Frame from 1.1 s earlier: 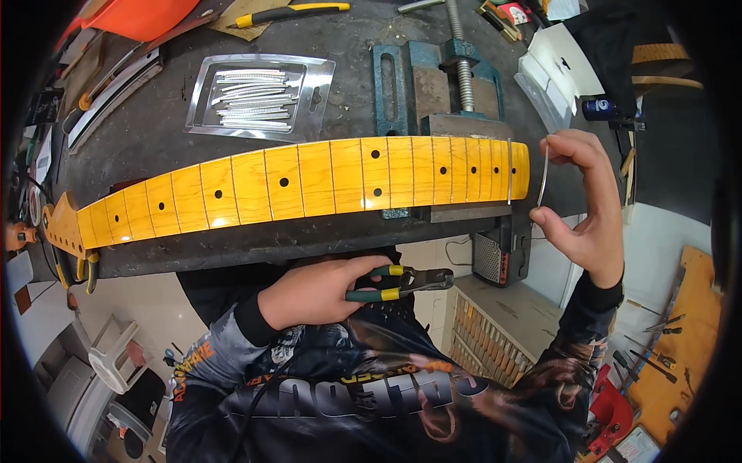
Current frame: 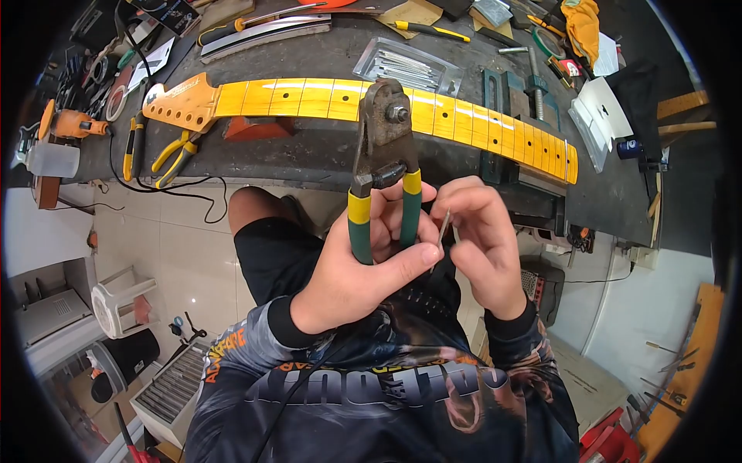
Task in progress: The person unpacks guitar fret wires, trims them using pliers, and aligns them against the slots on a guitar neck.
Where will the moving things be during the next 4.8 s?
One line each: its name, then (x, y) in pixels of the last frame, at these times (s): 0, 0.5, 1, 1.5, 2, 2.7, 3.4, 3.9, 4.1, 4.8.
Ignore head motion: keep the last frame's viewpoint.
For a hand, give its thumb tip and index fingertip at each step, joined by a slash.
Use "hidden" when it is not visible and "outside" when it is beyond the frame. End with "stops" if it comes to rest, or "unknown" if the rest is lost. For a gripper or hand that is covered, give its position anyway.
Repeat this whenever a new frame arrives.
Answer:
green and yellow handled cutting pliers: (384, 162) (389, 164) (399, 212) (403, 220) (401, 219) (344, 210) (341, 186) (412, 133) (435, 132) (477, 127)
curved silver fret wire: (443, 231) (437, 229) (467, 192) (455, 190) (450, 189) (448, 190) (427, 231) (469, 229) (484, 234) (521, 227)
left hand: (438, 252)/(423, 185) (437, 249)/(418, 186) (366, 249)/(380, 185) (358, 265)/(383, 192) (360, 266)/(384, 194) (360, 234)/(353, 221) (398, 242)/(383, 190) (473, 236)/(451, 176) (488, 237)/(468, 179) (527, 229)/(507, 177)
right hand: (443, 262)/(445, 206) (439, 230)/(429, 229) (462, 203)/(463, 194) (451, 200)/(452, 183) (448, 200)/(451, 185) (447, 201)/(451, 189) (429, 217)/(420, 217) (464, 269)/(487, 191) (466, 274)/(494, 192) (499, 269)/(531, 189)

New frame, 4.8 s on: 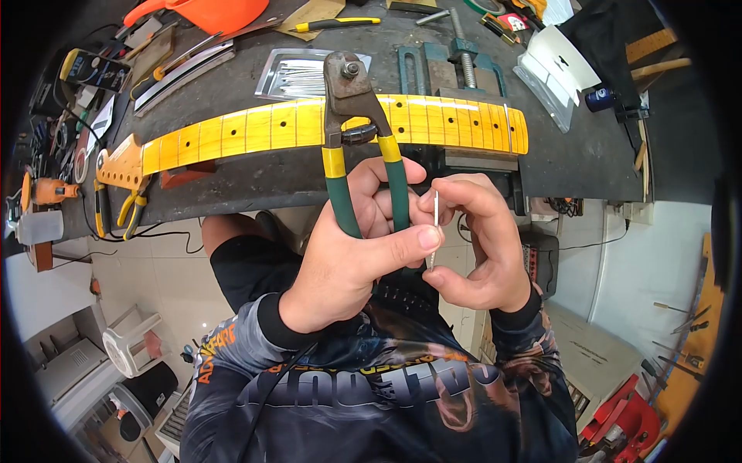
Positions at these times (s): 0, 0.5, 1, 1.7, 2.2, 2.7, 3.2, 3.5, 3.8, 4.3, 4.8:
green and yellow handled cutting pliers: (356, 125) (435, 240) stops
curved silver fret wire: (436, 228) (530, 132) stops
left hand: (436, 232)/(414, 170) (426, 267)/(433, 231) (417, 267)/(423, 237) (417, 265)/(420, 233) stops
right hand: (424, 276)/(437, 181) (536, 162)/(531, 103) (533, 161)/(522, 104) (532, 161)/(521, 104) unknown

